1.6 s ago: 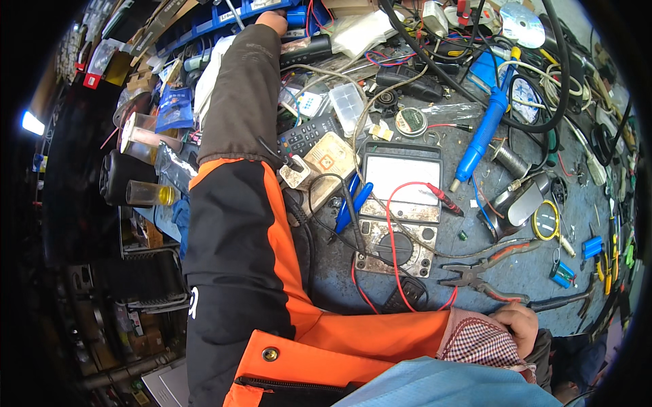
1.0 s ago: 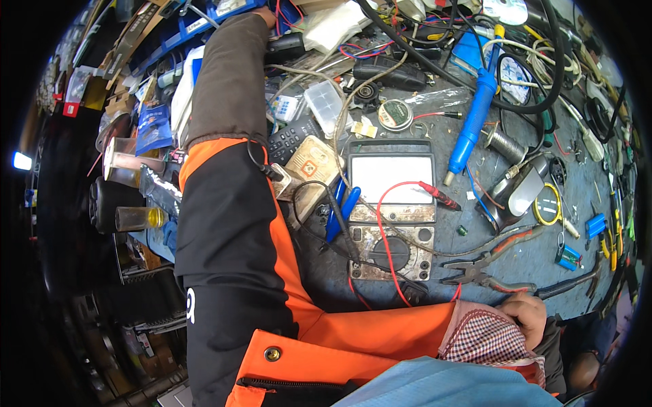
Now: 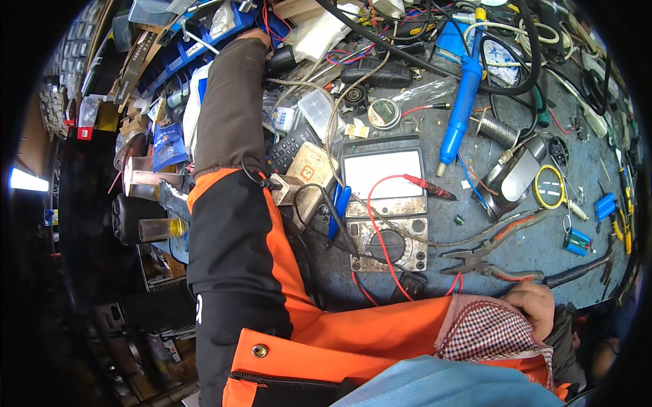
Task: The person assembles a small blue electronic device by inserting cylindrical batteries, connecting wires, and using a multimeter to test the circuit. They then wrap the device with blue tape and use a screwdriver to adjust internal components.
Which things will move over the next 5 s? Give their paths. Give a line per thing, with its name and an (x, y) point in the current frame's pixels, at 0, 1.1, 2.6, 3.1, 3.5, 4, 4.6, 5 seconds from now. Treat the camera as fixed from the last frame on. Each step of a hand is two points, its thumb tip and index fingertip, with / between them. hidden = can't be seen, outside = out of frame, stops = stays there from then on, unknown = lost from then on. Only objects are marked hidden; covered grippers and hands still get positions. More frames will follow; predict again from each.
loose roll of blue heat-shrink sleeve: hidden hidden hidden hidden (255, 35) (196, 82) (534, 267) (509, 274)
left hand: (274, 28)/(263, 24) (273, 28)/(259, 28) (262, 34)/(264, 23) (263, 27)/(264, 26) (250, 50)/(250, 43) (178, 101)/(158, 82) (530, 305)/(534, 249) (506, 268)/(513, 244)
right hand: (503, 316)/(508, 302) (504, 318)/(507, 304) (504, 312)/(506, 300) (504, 314)/(506, 302) (502, 310)/(505, 298) (499, 297)/(500, 289) (531, 308)/(555, 249) (525, 294)/(539, 241)

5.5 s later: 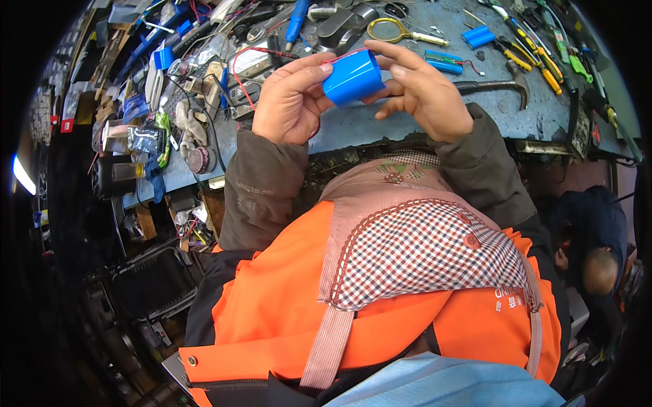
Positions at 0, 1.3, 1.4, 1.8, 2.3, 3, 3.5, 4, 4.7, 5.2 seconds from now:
loose roll of blue heat-shrink sleeve: (352, 78) (385, 104) (385, 102) (316, 123) (345, 91) (353, 146) (426, 148) (457, 106) (441, 118) (437, 116)
banded roll of blue heat-shrink sleeve: (163, 59) (169, 57) (169, 55) hidden hidden (319, 113) (402, 172) (425, 151) (435, 163) (432, 160)
left hand: (324, 67)/(336, 56) (177, 62)/(159, 65) (177, 61)/(159, 65) (186, 38)/(169, 36) (281, 5)/outside (318, 92)/(331, 82) (374, 176)/(392, 131) (410, 141)/(410, 134) (420, 137)/(427, 136) (419, 131)/(426, 133)
right hand: (385, 87)/(366, 44) (390, 84)/(381, 92) (389, 83)/(380, 92) (318, 99)/(311, 110) (347, 71)/(333, 75) (355, 107)/(346, 107) (430, 123)/(408, 121) (470, 112)/(470, 91) (453, 126)/(443, 111) (450, 127)/(440, 110)

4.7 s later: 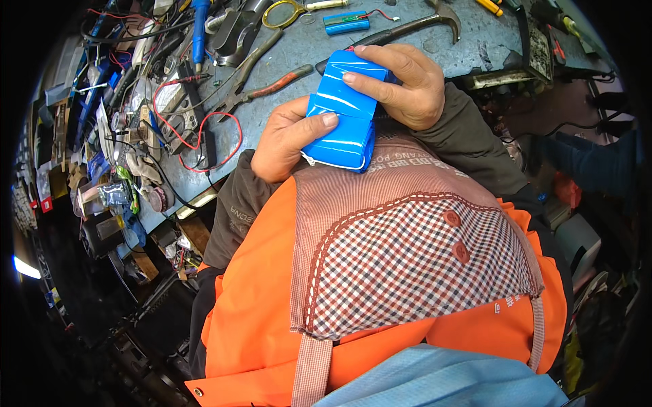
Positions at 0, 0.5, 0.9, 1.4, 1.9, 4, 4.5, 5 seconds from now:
loose roll of blue heat-shrink sleeve: (351, 85) (348, 84) (347, 84) (345, 88) (349, 95) (423, 28) (373, 50) (348, 42)
left hand: (330, 115)/(345, 109) (328, 109)/(345, 106) (329, 109)/(346, 106) (324, 105)/(342, 110) (331, 117)/(347, 118) (117, 76)/(111, 82) (42, 150)/(44, 155) (185, 70)/(165, 16)
right hand: (373, 88)/(346, 78) (370, 89)/(343, 78) (367, 92)/(344, 79) (368, 93)/(343, 81) (377, 92)/(348, 81) (431, 20)/outside (391, 44)/(384, 25) (356, 38)/(353, 26)

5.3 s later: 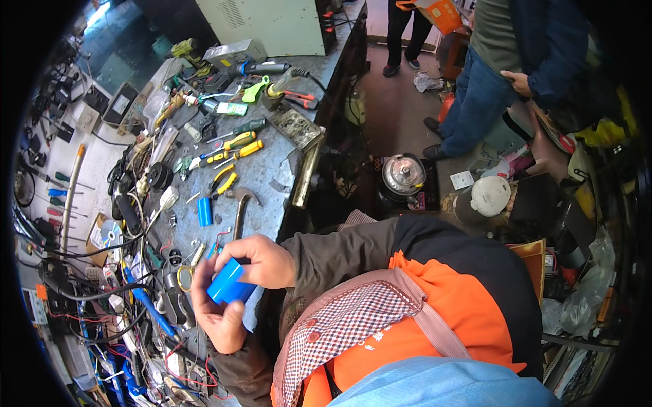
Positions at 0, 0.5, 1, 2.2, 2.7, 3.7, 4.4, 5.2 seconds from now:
loose roll of blue heat-shrink sleeve: (230, 283) (225, 284) (218, 293) (184, 263) (189, 269) (186, 258) (179, 260) (187, 256)
two-cell blue battery pack with circuit board and leads: (213, 250) (213, 250) (213, 250) (218, 257) (193, 268) (181, 241) (171, 242) (182, 240)
left hand: (239, 299)/(200, 261) (192, 282)/(199, 272) (203, 290)/(217, 280) (172, 257)/(177, 254) (179, 259)/(183, 256) (185, 250)/(178, 243) (177, 252)/(172, 248) (188, 249)/(180, 243)
right hand: (229, 282)/(221, 273) (242, 293)/(231, 282) (248, 305)/(232, 293) (230, 252)/(217, 238) (204, 257)/(187, 253) (187, 232)/(177, 212) (191, 220)/(181, 208) (189, 243)/(175, 225)

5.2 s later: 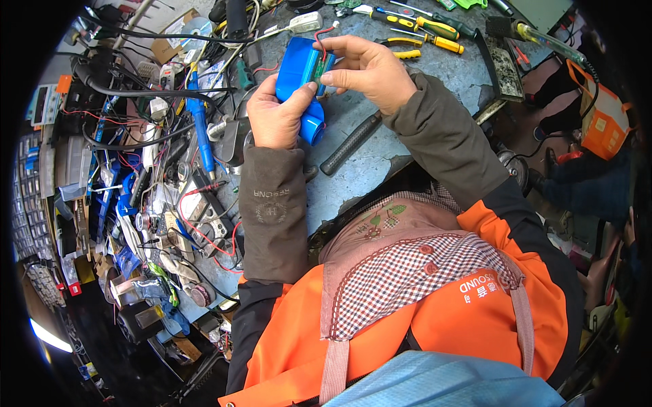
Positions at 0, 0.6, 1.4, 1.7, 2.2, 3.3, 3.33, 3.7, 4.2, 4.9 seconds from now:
loose roll of blue heat-shrink sleeve: (302, 92) (310, 96) (315, 98) (311, 95) (315, 93) (325, 91) stops
two-cell blue battery pack with circuit board and leads: (318, 71) (326, 63) (326, 67) (322, 69) (326, 68) (334, 60) (333, 59) (332, 61) stops
left hand: (312, 84)/(302, 73) (309, 80)/(311, 73) (308, 80)/(316, 77) (314, 85)/(315, 78) (317, 86)/(317, 78) (312, 80)/(324, 75) (312, 80)/(324, 75) (326, 91)/(327, 78) stops
right hand: (323, 80)/(315, 49) (327, 75)/(316, 43) (327, 76)/(317, 45) (324, 81)/(313, 47) (331, 66)/(338, 23) (333, 53)/(321, 54) (333, 53)/(321, 54) (334, 53)/(319, 54) (330, 59)/(319, 58) (330, 61)/(320, 60)

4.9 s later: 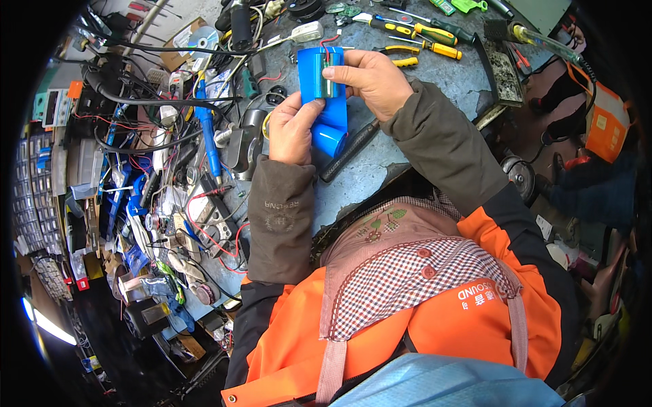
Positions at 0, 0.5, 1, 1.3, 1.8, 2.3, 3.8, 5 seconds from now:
loose roll of blue heat-shrink sleeve: (324, 102) (324, 104) (321, 107) (319, 116) (317, 118) (313, 115) (355, 133) (350, 138)
two-cell blue battery pack with circuit board and leads: (326, 75) (327, 77) (321, 85) (313, 85) (306, 94) (296, 89) (327, 127) (318, 130)
left hand: (320, 100)/(326, 91) (320, 101)/(327, 93) (318, 101)/(325, 94) (317, 99)/(323, 90) (308, 98)/(304, 83) (303, 93)/(296, 84) (327, 127)/(327, 115) (318, 130)/(319, 124)
right hand: (326, 72)/(318, 71) (325, 71)/(318, 71) (319, 79)/(317, 80) (314, 82)/(308, 81) (300, 88)/(298, 88) (322, 137)/(341, 72) (343, 121)/(337, 114) (337, 118)/(333, 104)

